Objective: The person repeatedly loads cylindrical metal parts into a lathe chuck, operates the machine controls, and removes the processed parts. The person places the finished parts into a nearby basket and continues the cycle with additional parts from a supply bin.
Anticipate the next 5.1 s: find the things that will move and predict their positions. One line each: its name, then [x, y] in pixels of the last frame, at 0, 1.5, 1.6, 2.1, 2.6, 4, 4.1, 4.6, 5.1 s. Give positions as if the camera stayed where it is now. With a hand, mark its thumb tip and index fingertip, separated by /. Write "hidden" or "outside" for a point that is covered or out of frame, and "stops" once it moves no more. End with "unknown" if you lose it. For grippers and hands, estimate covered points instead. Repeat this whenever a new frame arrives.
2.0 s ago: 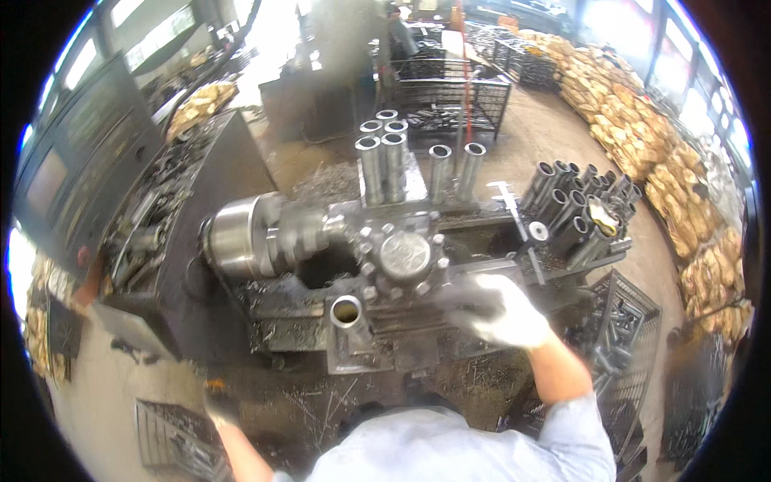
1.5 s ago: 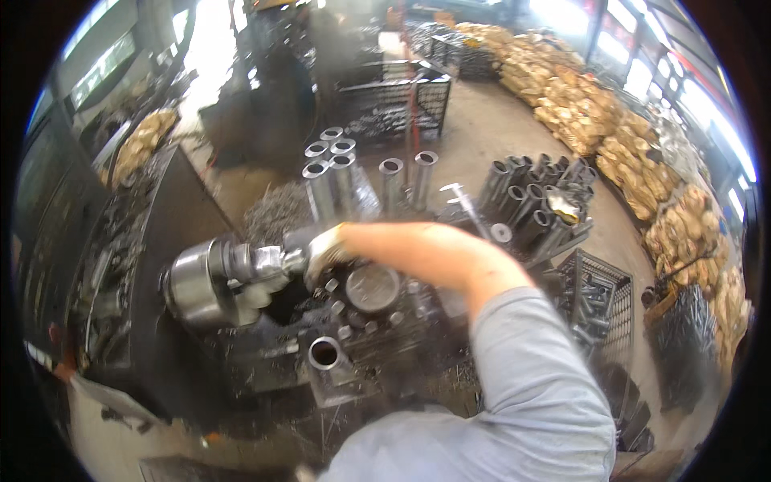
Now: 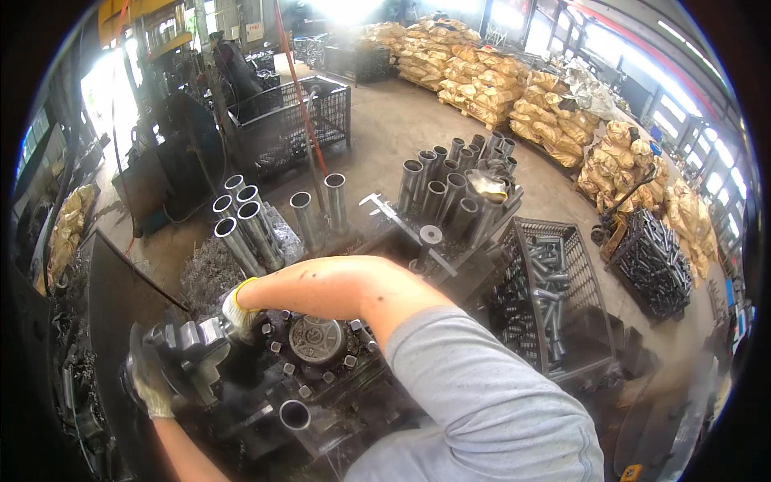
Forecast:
flared steel tube: [222, 327] [260, 444] [279, 475] [330, 453] [383, 389] [376, 407] stops
flared steel tube: [306, 422] [306, 422] [306, 422] [306, 422] [293, 410] [234, 309] [246, 313] [251, 318] [239, 326]
steel split sleeve half: hidden [249, 429] [271, 462] [321, 461] hidden [244, 311] [258, 314] hidden hidden
steel split sleeve half: hidden [245, 410] [266, 449] [309, 427] hidden [237, 301] [250, 303] hidden hidden
left hand: [146, 346]/[133, 326] [279, 447]/[247, 414] [297, 456]/[293, 432] [288, 451]/[308, 437] [316, 396]/[277, 383] [266, 420]/[259, 412] [273, 452]/[271, 445] outside outside
right hand: [252, 335]/[246, 326] [307, 431]/[272, 403] [323, 463]/[289, 432] [367, 462]/[346, 434] [404, 415]/[400, 396] [269, 287]/[246, 272] [274, 299]/[257, 283] [277, 319]/[274, 304] [305, 285]/[289, 258]

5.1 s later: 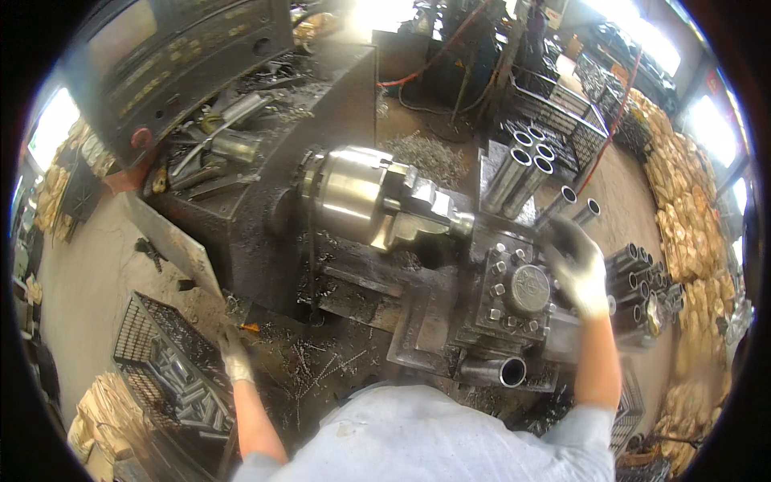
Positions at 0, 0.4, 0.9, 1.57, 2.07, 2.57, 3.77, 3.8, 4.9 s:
flared steel tube: [495, 371] [495, 371] [495, 371] [368, 462] outside hidden hidden hidden hidden
left hand: [226, 324]/[223, 325] [196, 136]/[175, 108] [324, 351]/[326, 339] outside outside outside unknown
right hand: [550, 251]/[553, 224] [568, 352]/[575, 337] [537, 392]/[547, 373] [366, 447]/[365, 426] outside outside unknown

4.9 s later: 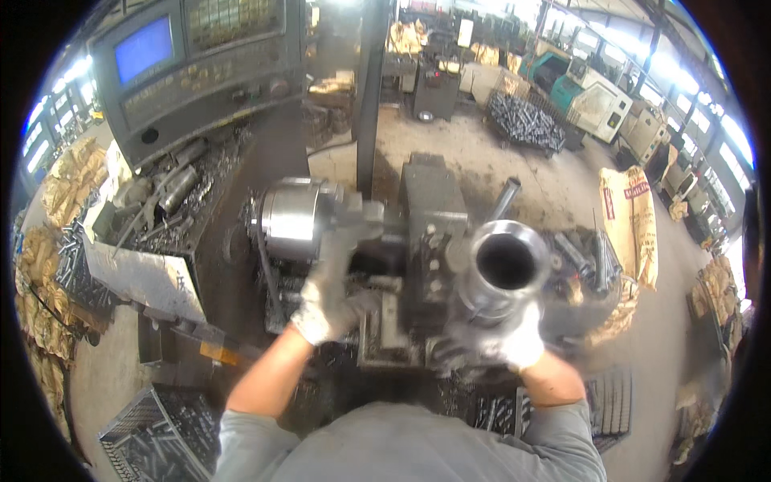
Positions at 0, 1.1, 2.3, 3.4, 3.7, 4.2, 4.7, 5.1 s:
flared steel tube: [462, 341] [462, 341] [352, 248] [395, 223] [396, 224] [396, 224] hidden hidden
steel split sleeve half: [473, 299] [343, 349] [353, 272] [373, 230] [364, 226] hidden hidden hidden
steel split sleeve half: [501, 313] [394, 336] [371, 263] [373, 222] [364, 217] hidden hidden hidden
left hand: [380, 297]/[362, 233] [341, 320]/[366, 328] [320, 277]/[334, 245] [214, 373]/[224, 375] [207, 360]/[195, 359] [243, 130]/[236, 89] [307, 458]/[303, 457] outside
right hand: [455, 326]/[459, 277] [541, 427]/[556, 424] [356, 291]/[363, 257] [400, 234]/[395, 210] [457, 256]/[451, 232] [420, 372]/[415, 355] [354, 407]/[342, 400] [306, 453]/[299, 449]

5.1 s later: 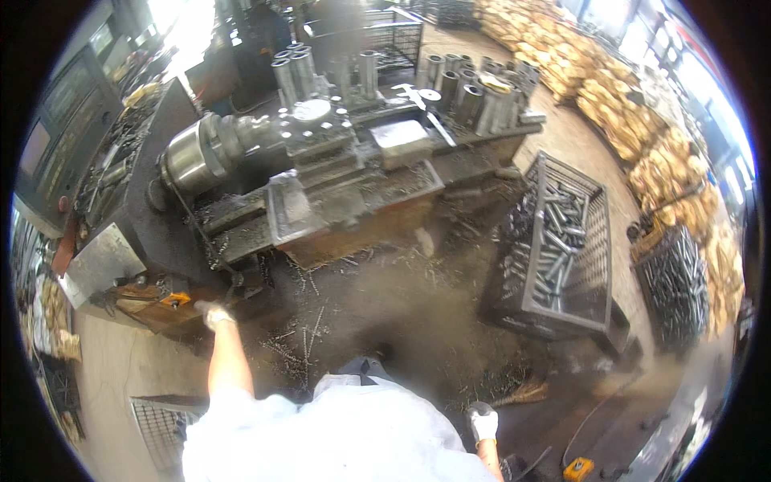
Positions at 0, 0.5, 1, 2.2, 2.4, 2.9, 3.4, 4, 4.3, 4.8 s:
flared steel tube: hidden hidden hidden [530, 358] [537, 337] [569, 221] [279, 213] [271, 175] stops
flared steel tube: hidden hidden hidden [531, 364] [539, 343] [583, 233] [387, 190] [328, 170] stops
left hand: [202, 296]/[215, 303] [187, 314]/[180, 309] [467, 259]/[456, 251] [522, 228]/[510, 213] [521, 231]/[512, 217] [560, 233]/[563, 214] [308, 224]/[290, 214] [264, 194]/[244, 162] [211, 162]/[193, 137] [207, 155]/[201, 126]
right hand: [468, 411]/[474, 405] [477, 370]/[480, 368] [540, 303]/[536, 302] [508, 361]/[508, 363] [525, 340]/[524, 343] [578, 236]/[581, 232] [398, 194]/[406, 187] [299, 107]/[288, 91] [272, 139]/[279, 141] [256, 106]/[255, 97]

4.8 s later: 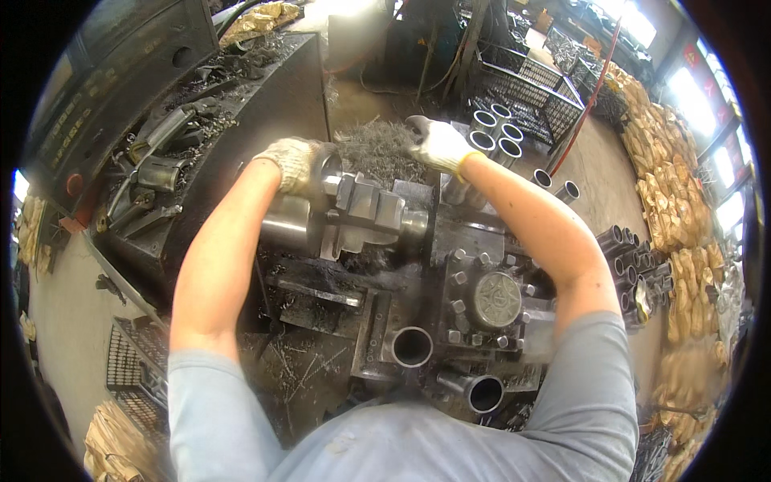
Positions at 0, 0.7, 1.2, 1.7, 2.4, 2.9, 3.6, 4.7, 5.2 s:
flared steel tube: [414, 223] [440, 214] [360, 393] [394, 407] [470, 388] stops
flared steel tube: [472, 389] [472, 389] [472, 389] [472, 389] [369, 425] [306, 388] [440, 214] [417, 221] [417, 221]
steel split sleeve half: hidden [423, 221] [341, 354] [344, 375] [352, 404] [305, 369] [429, 222] hidden hidden
steel split sleeve half: hidden [423, 207] [357, 345] [376, 357] [376, 357] [368, 350] [428, 206] hidden hidden
left hand: [319, 211]/[328, 149] [319, 207]/[307, 159] [359, 365]/[366, 345] [325, 343]/[353, 349] [374, 409]/[379, 383] [284, 331]/[325, 337] [272, 347]/[277, 335] [160, 314]/[147, 305] [132, 192]/[109, 162]
right hand: [416, 168]/[418, 146] [471, 227]/[473, 206] [362, 397]/[361, 390] [389, 425]/[390, 394] [451, 391]/[463, 373] [369, 364]/[376, 350] [467, 218]/[460, 190] [559, 303]/[566, 281] [530, 397]/[537, 382]

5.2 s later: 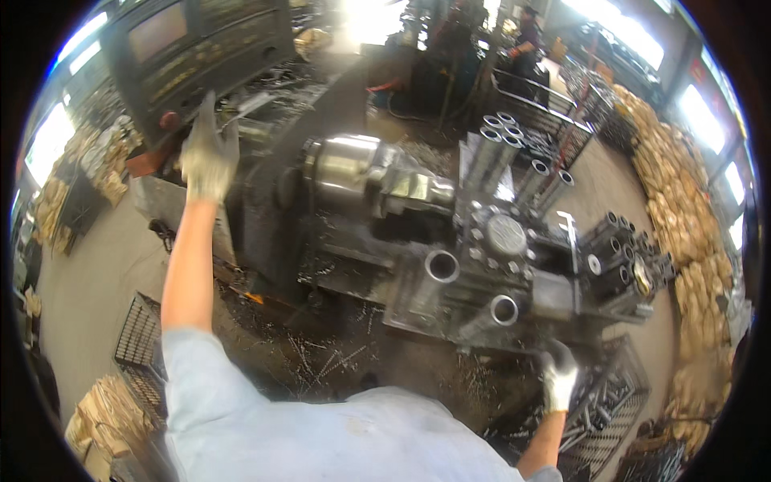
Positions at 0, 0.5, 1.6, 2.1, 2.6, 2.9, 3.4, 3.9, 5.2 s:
left hand: [232, 133]/[217, 107] [358, 425]/[351, 418] outside outside outside unknown
right hand: [544, 354]/[549, 341] [475, 330]/[479, 317] outside unknown

